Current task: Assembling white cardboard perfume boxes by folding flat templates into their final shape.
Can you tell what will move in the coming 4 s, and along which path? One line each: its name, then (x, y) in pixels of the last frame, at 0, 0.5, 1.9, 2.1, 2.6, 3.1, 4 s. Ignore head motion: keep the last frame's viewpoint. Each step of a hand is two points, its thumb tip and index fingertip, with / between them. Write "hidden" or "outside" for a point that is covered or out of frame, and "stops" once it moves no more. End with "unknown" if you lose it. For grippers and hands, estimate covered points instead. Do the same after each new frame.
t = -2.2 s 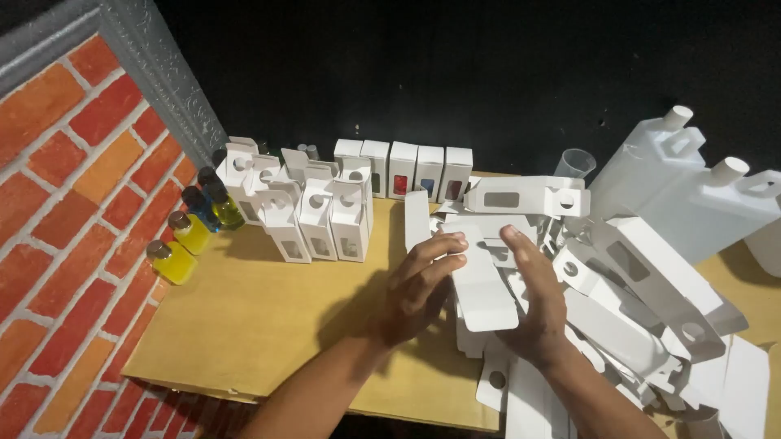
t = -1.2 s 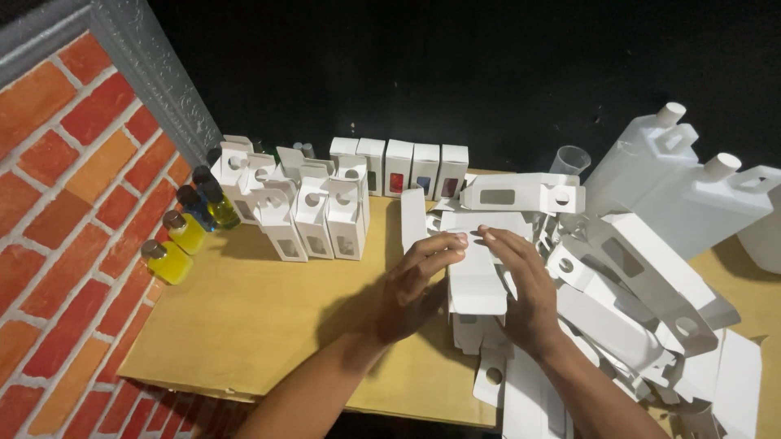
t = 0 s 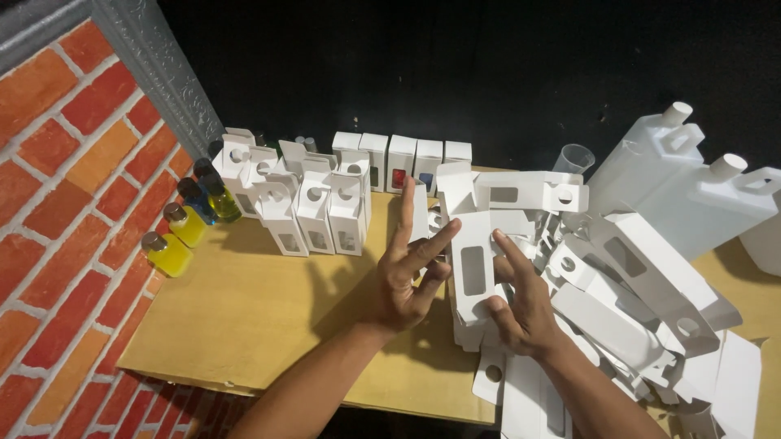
left hand: (450, 269)/(460, 227) (447, 260)/(451, 210) (445, 256)/(451, 223) (444, 256)/(451, 223) (441, 250)/(452, 230) (444, 253)/(454, 236) (449, 253)/(457, 236)
right hand: (495, 299)/(497, 226) (504, 317)/(487, 237) (498, 297)/(485, 244) (478, 295)/(486, 239) (479, 296)/(487, 240) (485, 292)/(492, 233) (484, 294)/(495, 238)

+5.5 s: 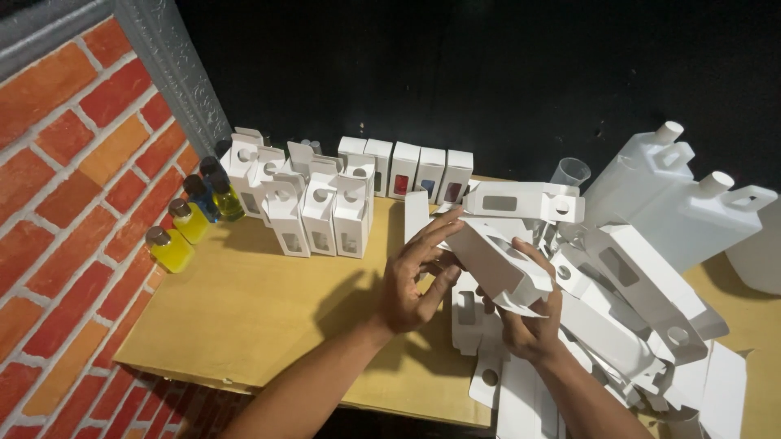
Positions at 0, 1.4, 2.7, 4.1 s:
white cardboard perfume box with window: (494, 262) (462, 249) (464, 240) (454, 245)
left hand: (453, 266)/(460, 225) (445, 268)/(439, 209) (445, 268)/(442, 214) (421, 247)/(437, 239)
right hand: (498, 293)/(517, 241) (479, 286)/(472, 259) (475, 292)/(458, 270) (461, 298)/(465, 263)

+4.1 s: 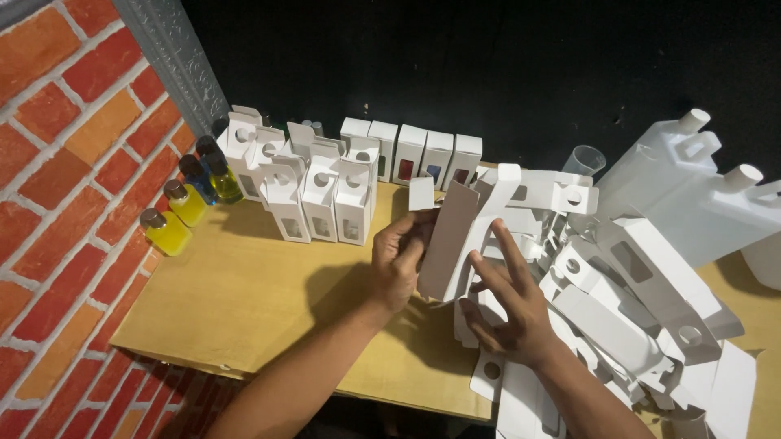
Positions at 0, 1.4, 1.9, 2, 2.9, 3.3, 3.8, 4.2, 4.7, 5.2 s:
white cardboard perfume box with window: (461, 238) (466, 267) (472, 244) (481, 246) (485, 242) (493, 243) (487, 243) (485, 245) (502, 243) (505, 242)
left hand: (427, 239)/(443, 231) (467, 254)/(483, 252) (457, 248)/(463, 211) (463, 256)/(465, 204) (478, 271)/(456, 215) (472, 259)/(461, 208) (480, 274)/(459, 228) (480, 270)/(458, 229) (474, 279)/(467, 234) (485, 285)/(477, 239)
right hand: (467, 293)/(474, 258) (490, 269)/(487, 227) (477, 285)/(557, 231) (465, 290)/(543, 221) (471, 285)/(487, 228) (491, 278)/(517, 214) (487, 281)/(492, 226) (475, 283)/(483, 230) (495, 283)/(495, 233) (506, 293)/(505, 256)

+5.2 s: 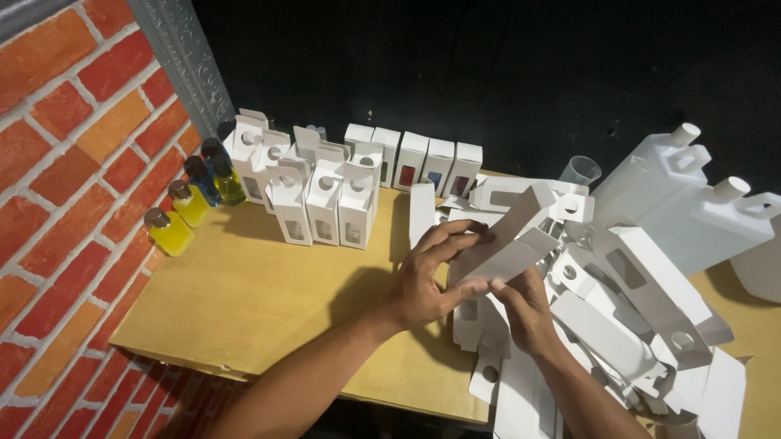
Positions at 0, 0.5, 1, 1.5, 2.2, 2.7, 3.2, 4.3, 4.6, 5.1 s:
white cardboard perfume box with window: (504, 246) (506, 245) (508, 247) (503, 250) (493, 241) (488, 240) (488, 239) (498, 265) (501, 266) (475, 247)
left hand: (485, 287)/(478, 242) (481, 278)/(478, 241) (471, 264)/(483, 237) (466, 264)/(471, 233) (474, 278)/(470, 211) (466, 271)/(464, 204) (469, 276)/(461, 208) (479, 284)/(498, 249) (482, 285)/(500, 249) (465, 273)/(454, 214)
right hand: (504, 298)/(502, 261) (496, 290)/(495, 246) (489, 288)/(494, 239) (484, 285)/(481, 258) (491, 275)/(491, 248) (489, 282)/(487, 232) (474, 283)/(490, 235) (488, 276)/(504, 234) (489, 275)/(505, 232) (490, 295)/(491, 245)

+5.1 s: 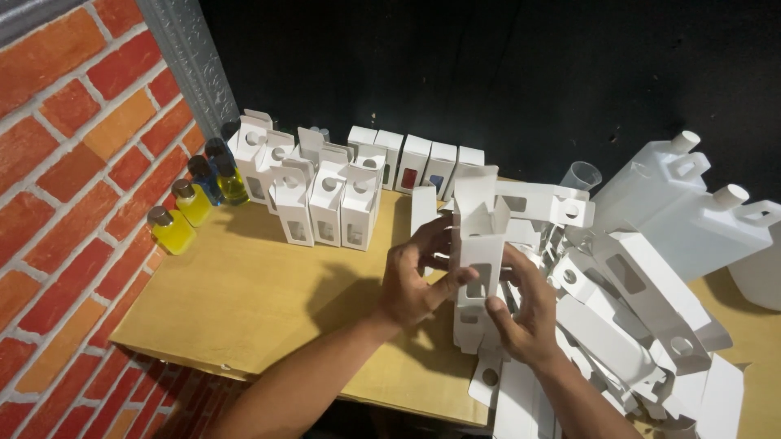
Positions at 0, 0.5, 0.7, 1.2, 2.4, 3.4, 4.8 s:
white cardboard perfume box with window: (478, 250) (466, 258) (464, 259) (464, 259) (484, 246) (483, 244) (458, 242)
left hand: (470, 275)/(459, 217) (456, 242)/(426, 201) (454, 240)/(427, 204) (453, 238)/(441, 215) (456, 252)/(469, 235) (452, 251)/(469, 233) (449, 240)/(427, 205)
right hand: (493, 298)/(494, 249) (488, 297)/(491, 238) (486, 295)/(491, 237) (487, 292)/(487, 236) (490, 333)/(467, 332) (561, 310)/(493, 271) (483, 291)/(495, 241)

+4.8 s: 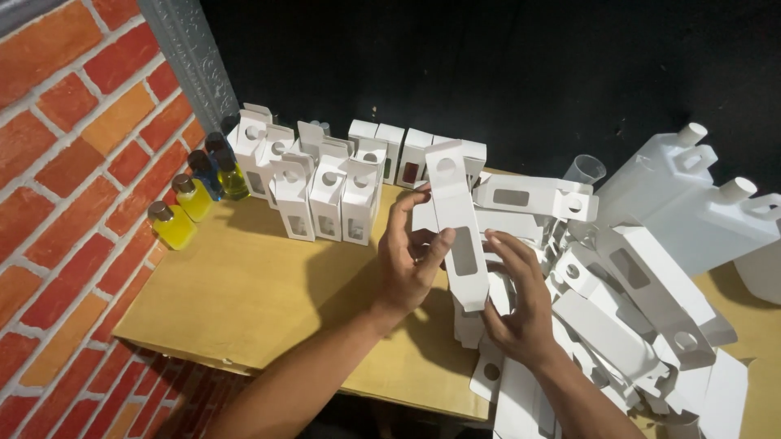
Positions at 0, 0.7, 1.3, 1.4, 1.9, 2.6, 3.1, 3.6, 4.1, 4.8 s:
white cardboard perfume box with window: (459, 238) (466, 265) (463, 275) (466, 278) (512, 273) (502, 280) (502, 279) (500, 264) (505, 264) (507, 266)
left hand: (450, 236)/(427, 200) (464, 242)/(459, 214) (458, 233)/(469, 244) (461, 237)/(475, 245) (502, 317)/(493, 250) (483, 286)/(495, 261) (484, 284)/(490, 258) (489, 291)/(490, 251) (493, 287)/(501, 257) (491, 291)/(483, 263)
right hand: (484, 287)/(496, 237) (501, 285)/(504, 252) (474, 288)/(478, 244) (479, 287)/(484, 247) (497, 267)/(530, 249) (491, 279)/(512, 228) (494, 273)/(517, 236) (490, 294)/(518, 246) (496, 285)/(531, 264) (497, 283)/(534, 268)

